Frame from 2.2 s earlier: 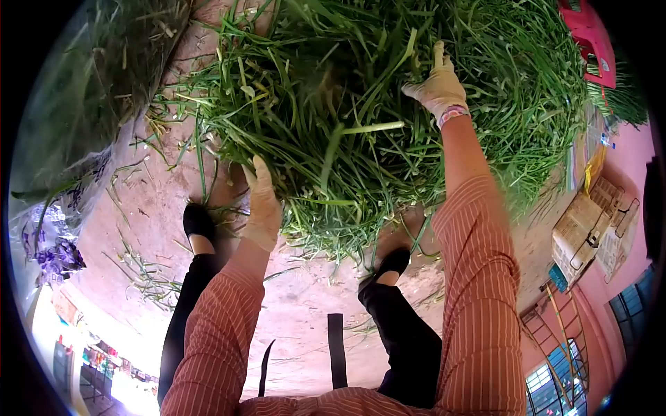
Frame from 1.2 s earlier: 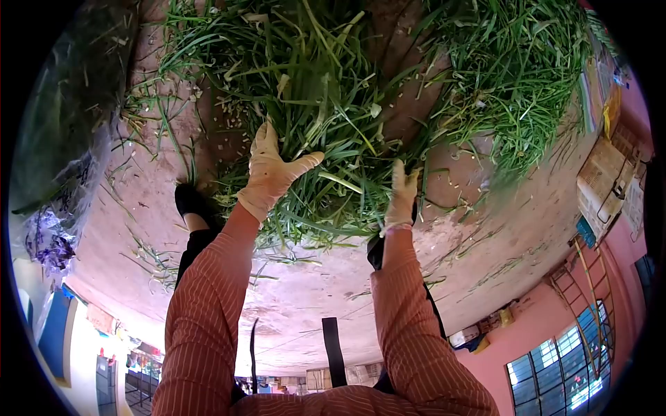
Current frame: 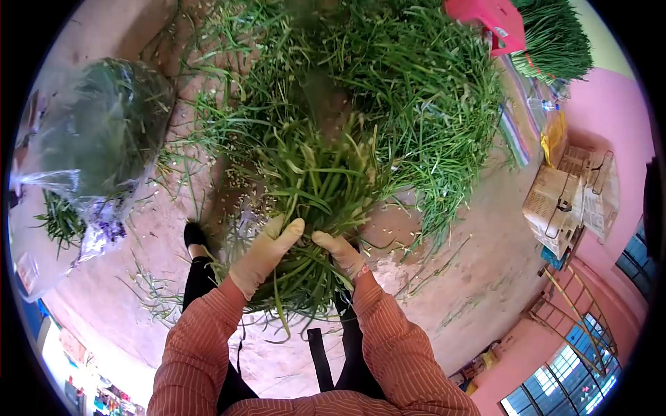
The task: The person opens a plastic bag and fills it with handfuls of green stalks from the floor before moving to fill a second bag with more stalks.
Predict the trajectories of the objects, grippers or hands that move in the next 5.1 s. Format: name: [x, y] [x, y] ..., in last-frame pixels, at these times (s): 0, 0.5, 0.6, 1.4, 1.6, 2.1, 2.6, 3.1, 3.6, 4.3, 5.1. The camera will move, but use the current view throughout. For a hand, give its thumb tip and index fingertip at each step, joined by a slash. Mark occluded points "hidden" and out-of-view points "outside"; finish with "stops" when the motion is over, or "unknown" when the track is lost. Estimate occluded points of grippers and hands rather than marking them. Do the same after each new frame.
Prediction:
clear plastic bag with purple print: [96, 146] [96, 146] [96, 146] [109, 167] [86, 213] [131, 143] [124, 158] [143, 162] [144, 157] [127, 170] [134, 189]
bunch of green stalks: [314, 208] [286, 306] [246, 339] hidden hidden [50, 194] [61, 145] hidden hidden hidden hidden
left hand: [301, 222]/[309, 221] [283, 339]/[238, 220] [213, 402]/[191, 239] unknown
right hand: [316, 236]/[308, 224] [359, 280]/[324, 272] [342, 309]/[305, 278] unknown

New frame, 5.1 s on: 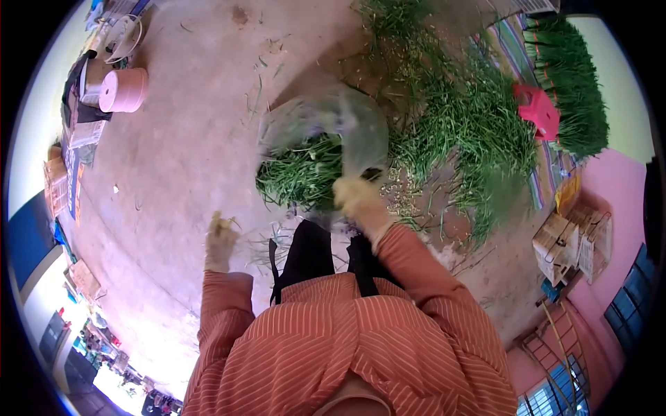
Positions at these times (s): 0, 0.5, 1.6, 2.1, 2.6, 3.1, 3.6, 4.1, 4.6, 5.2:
clear plastic bag with purple print: [317, 156] [351, 171] [470, 363] [473, 373] [449, 360] [456, 386] [451, 391] [436, 362] hidden hidden
left hand: [214, 214]/[223, 224] [230, 213]/[233, 226] [489, 355]/[481, 355] [490, 363]/[485, 363] [469, 346]/[465, 347] [472, 381]/[474, 379] [446, 399]/[444, 399] [446, 376]/[441, 376] [398, 354]/[398, 354] [345, 311]/[345, 314]
right hand: [344, 194]/[336, 190] [421, 206]/[415, 209] [452, 374]/[448, 370] [449, 394]/[446, 390] [427, 372]/[426, 370] [435, 399]/[433, 396] [443, 401]/[439, 399] [432, 371]/[428, 371] [447, 348]/[447, 347] [474, 297]/[475, 293]

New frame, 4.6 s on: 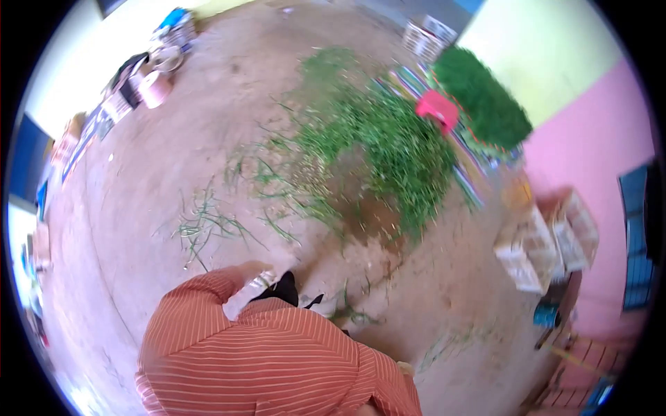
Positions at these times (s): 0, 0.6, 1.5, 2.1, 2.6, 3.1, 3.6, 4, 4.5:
left hand: [273, 267]/[275, 276] [220, 156]/[219, 161] [232, 32]/[233, 35] [242, 38]/[242, 41] outside outside outside outside outside
right hand: [397, 363]/[397, 366] [379, 205]/[384, 210] [331, 54]/[336, 58] outside [339, 2]/[340, 4] outside outside outside outside

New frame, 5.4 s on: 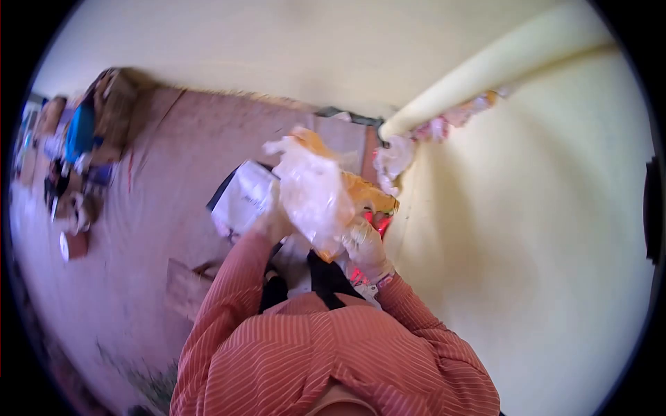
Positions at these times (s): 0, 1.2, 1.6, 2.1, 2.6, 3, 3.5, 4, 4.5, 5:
clear plastic bag with orange tape: [321, 192] [173, 232] [148, 306] [162, 357] [181, 403] outside outside outside outside outside
left hand: [277, 186]/[300, 193] [159, 285]/[159, 272] [150, 311]/[125, 288] [184, 374]/[177, 366] outside outside outside outside outside outside
right hand: [345, 232]/[343, 227] [165, 147]/[175, 139] [101, 321]/[101, 317] [91, 316]/[86, 313] [105, 326]/[101, 315] [171, 408]/[157, 406] [167, 410]/[169, 415] outside outside outside

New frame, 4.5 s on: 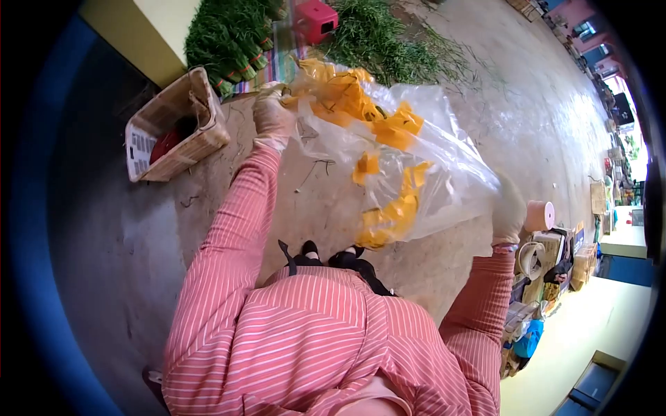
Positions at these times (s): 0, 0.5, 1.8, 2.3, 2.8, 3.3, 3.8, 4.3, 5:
clear plastic bag with orange tape: [387, 156] [456, 128] [480, 97] [492, 81] [440, 117] [429, 134] [466, 98] [455, 79] [462, 56]
left hand: [293, 94]/[293, 91] [427, 96]/[428, 92] [434, 72]/[429, 76] [447, 49]/[446, 55] [359, 70]/[359, 60] [356, 104]/[358, 112] [431, 129]/[430, 132] [416, 42]/[420, 51] [424, 23]/[424, 31]
right hand: [499, 188]/[497, 172] [471, 148]/[473, 116] [529, 100]/[525, 98] [532, 80]/[544, 85] [513, 150]/[512, 149] [493, 170]/[492, 172] [491, 156]/[485, 155] [507, 101]/[497, 102] [492, 80]/[486, 82]

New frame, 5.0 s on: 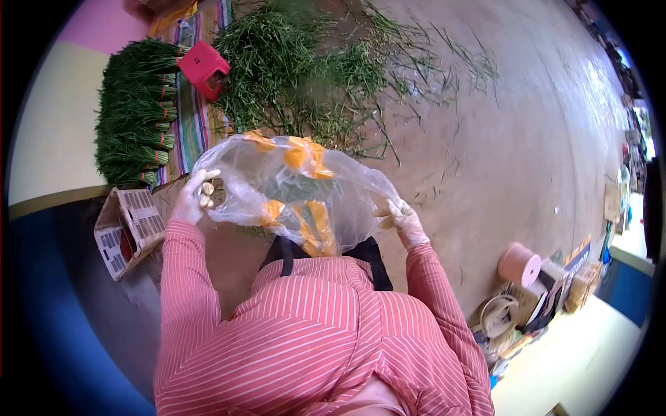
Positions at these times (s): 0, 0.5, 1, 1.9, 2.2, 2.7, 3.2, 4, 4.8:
clear plastic bag with orange tape: [297, 192] [317, 122] [314, 57] [233, 76] [223, 85] [254, 98] [256, 73] [264, 106] [267, 105]
handful of green stalks: hidden hidden hidden hidden hidden hidden [258, 36] [266, 42] [264, 8]
left hand: [202, 171]/[217, 172] [217, 145]/[231, 148] [221, 103]/[227, 108] [189, 107]/[197, 108] [224, 105]/[226, 113] [301, 91]/[303, 92] [293, 63]/[287, 76] [273, 104]/[260, 115] [269, 97]/[266, 103]
right hand: [389, 200]/[383, 197] [400, 92]/[391, 99] [378, 28]/[375, 40] [256, 42]/[258, 52] [226, 46]/[224, 59] [219, 63]/[218, 67] [247, 31]/[236, 23] [273, 28]/[270, 24] outside

